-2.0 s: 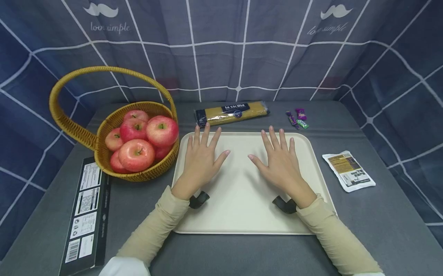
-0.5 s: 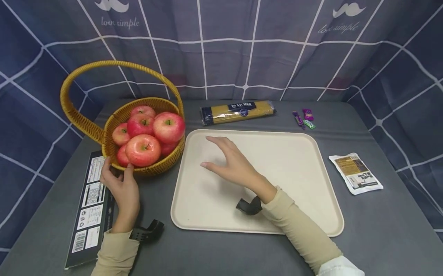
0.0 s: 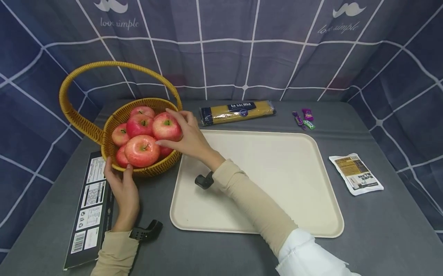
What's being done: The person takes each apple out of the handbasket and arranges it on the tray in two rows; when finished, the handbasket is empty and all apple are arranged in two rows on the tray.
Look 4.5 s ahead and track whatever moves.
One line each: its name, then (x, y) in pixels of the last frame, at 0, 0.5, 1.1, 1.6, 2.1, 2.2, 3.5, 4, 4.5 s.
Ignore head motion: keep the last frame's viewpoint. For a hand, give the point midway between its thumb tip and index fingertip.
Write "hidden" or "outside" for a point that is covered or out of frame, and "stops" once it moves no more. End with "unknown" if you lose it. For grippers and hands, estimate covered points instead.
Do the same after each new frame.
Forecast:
red apple: (167, 127) (178, 135) (197, 142) stops
orange-red apple: (142, 151) (142, 151) (142, 151) (142, 151) (144, 148) (155, 143) (235, 141) stops
right hand: (158, 126) (166, 133) (189, 142) (144, 147) (132, 149) (145, 141) (227, 135) (172, 133) (134, 126)

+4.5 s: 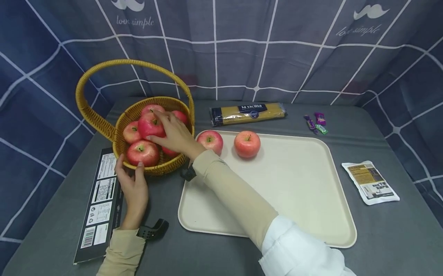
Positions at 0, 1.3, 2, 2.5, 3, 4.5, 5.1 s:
red apple: (152, 126) (296, 145) (286, 147) stops
red apple: (170, 150) (170, 150) (170, 150) (170, 150) (173, 142) (323, 153) (322, 153)
right hand: (146, 125) (292, 143) (283, 142) (202, 134) (159, 143) (320, 149) (300, 135)

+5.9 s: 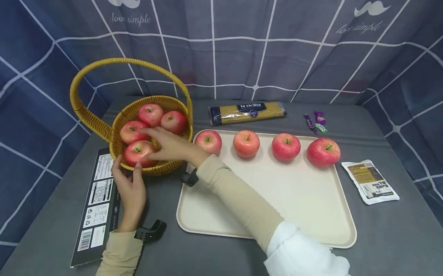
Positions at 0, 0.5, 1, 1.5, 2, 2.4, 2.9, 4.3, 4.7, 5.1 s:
red apple: (140, 154) (144, 149) (186, 163) (201, 192) stops
red apple: (174, 123) (174, 123) (174, 123) (174, 123) (174, 123) (170, 123) (165, 129) (250, 192) (249, 195) (246, 194)
right hand: (140, 146) (136, 148) (180, 164) (197, 197) (178, 149) (155, 120) (158, 128) (243, 199) stops

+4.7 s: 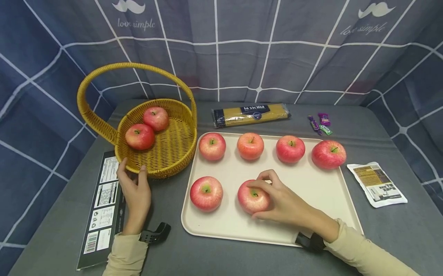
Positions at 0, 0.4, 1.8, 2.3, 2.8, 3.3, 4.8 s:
red apple: (140, 137) (140, 137) (140, 137) (136, 136) (138, 143) (139, 153) (297, 209)
right hand: (248, 204) (246, 202) (145, 119) (130, 133) (132, 140) (130, 149) (290, 212)

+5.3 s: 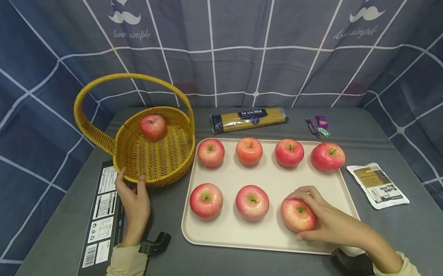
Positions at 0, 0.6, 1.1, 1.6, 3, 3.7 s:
red apple: (154, 127) (154, 127) (154, 127) (152, 127) (202, 144) (354, 220)
right hand: (292, 220) (242, 168) (163, 137) (149, 112) (194, 145) (351, 214)

